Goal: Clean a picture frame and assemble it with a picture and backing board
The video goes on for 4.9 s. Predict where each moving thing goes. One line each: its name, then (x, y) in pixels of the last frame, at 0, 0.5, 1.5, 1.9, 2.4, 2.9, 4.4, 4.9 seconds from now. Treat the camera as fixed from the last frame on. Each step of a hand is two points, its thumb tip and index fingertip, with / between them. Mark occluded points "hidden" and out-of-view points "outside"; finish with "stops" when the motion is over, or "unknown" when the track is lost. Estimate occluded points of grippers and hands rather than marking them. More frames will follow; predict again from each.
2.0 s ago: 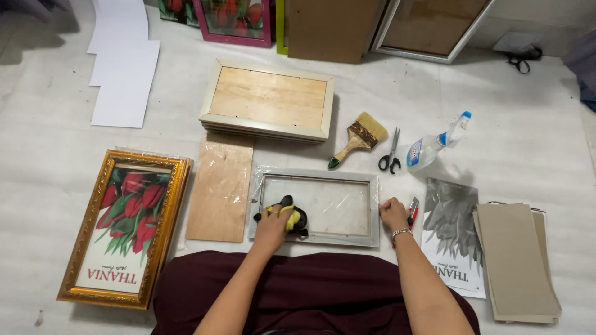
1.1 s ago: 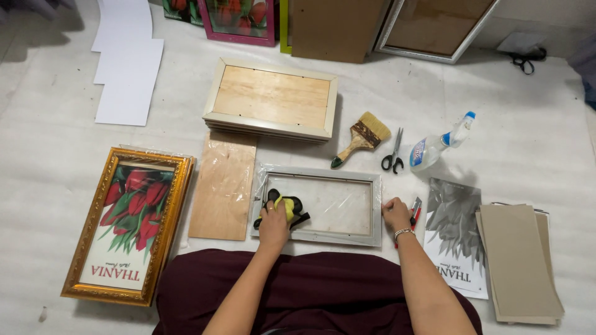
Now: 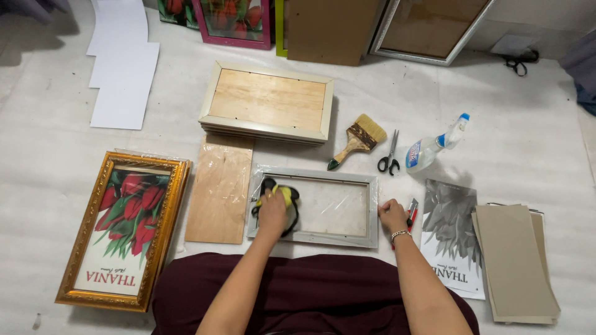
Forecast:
yellow and black cloth: (281, 201) (281, 214) (322, 207) (333, 206) (341, 193) (351, 222) (353, 214) (344, 210)
left hand: (281, 206)/(277, 190) (278, 222)/(281, 206) (320, 213)/(326, 201) (333, 208)/(338, 203) (340, 195)/(344, 188) (350, 222)/(358, 217) (353, 223)/(356, 211) (357, 214)/(358, 210)

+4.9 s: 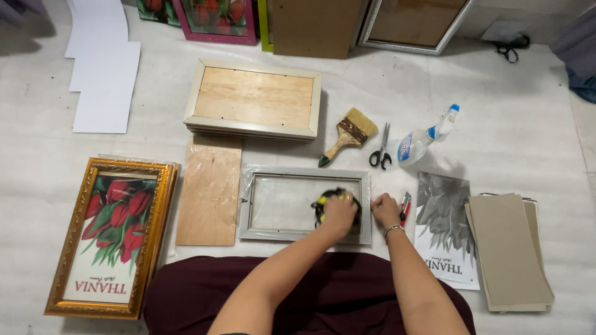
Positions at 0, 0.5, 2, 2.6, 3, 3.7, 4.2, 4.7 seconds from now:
yellow and black cloth: (337, 207) (341, 208) (330, 187) (302, 185) (298, 205) (272, 212) (272, 183) (282, 204)
left hand: (350, 211)/(351, 207) (350, 213)/(358, 205) (342, 195)/(347, 183) (312, 194)/(317, 186) (303, 221)/(310, 209) (280, 225)/(282, 211) (280, 190)/(283, 178) (290, 215)/(291, 203)

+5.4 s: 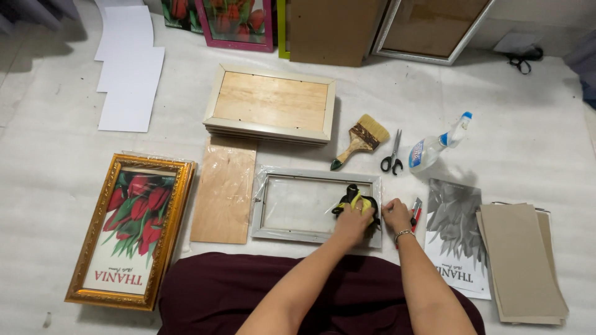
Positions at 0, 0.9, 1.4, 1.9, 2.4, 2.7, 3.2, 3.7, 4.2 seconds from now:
yellow and black cloth: (358, 208) (351, 213) (277, 199) (356, 215) (343, 211) (290, 206) (348, 192) (288, 206) (298, 199)
left hand: (365, 221)/(371, 209) (356, 224)/(363, 213) (285, 218)/(285, 197) (361, 238)/(359, 206) (258, 225)/(251, 212) (256, 222)/(252, 209) (259, 224)/(246, 212) (261, 225)/(250, 218) (261, 224)/(250, 218)
right hand: (381, 207)/(387, 209) (381, 205)/(387, 207) (381, 204)/(386, 206) (381, 204)/(386, 207) (324, 226)/(341, 207) (283, 215)/(279, 205) (349, 205)/(344, 190) (280, 213)/(279, 206) (296, 207)/(291, 197)

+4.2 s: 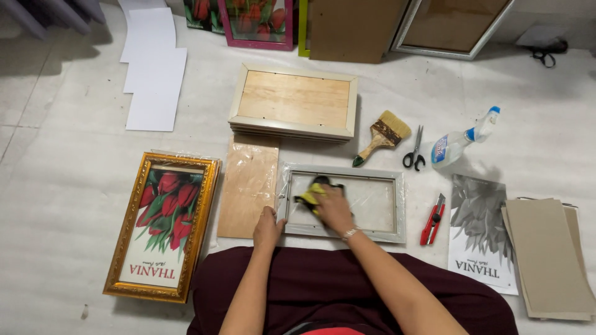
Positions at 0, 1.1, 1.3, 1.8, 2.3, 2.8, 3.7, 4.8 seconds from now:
yellow and black cloth: (319, 195) (352, 208) (377, 197) (428, 192) (437, 194) stops
black-and-white tulip print: (481, 233) (481, 233) (481, 233) (481, 233) (481, 233) (481, 233) (485, 221) (531, 196)
left hand: (284, 221)/(274, 215) (285, 220)/(275, 216) (284, 219)/(274, 215) (259, 212)/(250, 207) (244, 212)/(224, 211) (270, 207)/(262, 193) (317, 221)/(320, 206) (316, 223)/(317, 207)
right hand: (319, 204)/(313, 194) (349, 214)/(345, 210) (381, 203)/(379, 193) (423, 195)/(439, 174) (380, 227)/(380, 217) (449, 232)/(467, 228) (448, 226)/(455, 225) (550, 221)/(550, 229)

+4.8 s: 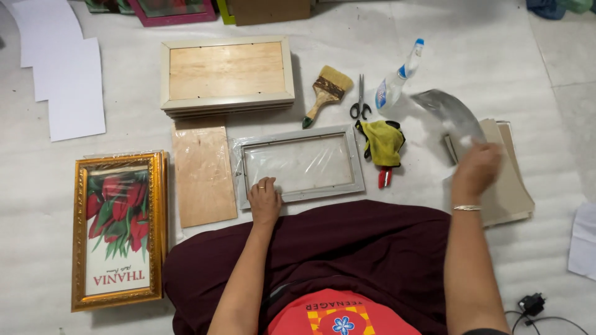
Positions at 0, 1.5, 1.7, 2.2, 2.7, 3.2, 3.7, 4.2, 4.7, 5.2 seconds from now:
black-and-white tulip print: (453, 119) (312, 183) (302, 178) (300, 172) (297, 166) stops
left hand: (276, 195)/(273, 179) (264, 186)/(263, 183) (257, 191)/(253, 189) (260, 189)/(245, 180) (274, 195)/(271, 178) (276, 192)/(270, 175) (280, 201)/(278, 193) (277, 203)/(278, 190) (279, 200)/(268, 185) (237, 183)/(224, 178)
right hand: (479, 140)/(480, 148) (355, 172)/(356, 165) (352, 163)/(357, 154) (345, 172)/(344, 158) (338, 175)/(336, 162) (338, 174)/(338, 160) (331, 184)/(332, 175) (329, 192)/(326, 183) (328, 189)/(330, 176) (331, 185)/(335, 170)

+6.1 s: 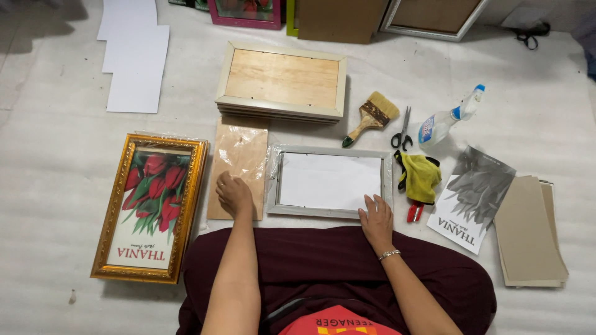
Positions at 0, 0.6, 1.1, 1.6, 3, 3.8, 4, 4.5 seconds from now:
clear plastic sheet: (241, 155) (239, 152) (289, 154) (329, 185) stops
left hand: (236, 180)/(229, 174) (237, 170)/(233, 171) (306, 160)/(303, 152) (363, 234)/(379, 224) (307, 214)/(301, 191) (295, 200)/(282, 180) (294, 200)/(282, 182) (291, 194)/(278, 177)
right hand: (359, 208)/(365, 196) (358, 209)/(361, 197) (364, 203)/(363, 198) (389, 182)/(376, 186) (372, 182)/(379, 170) (365, 194)/(368, 180) stops

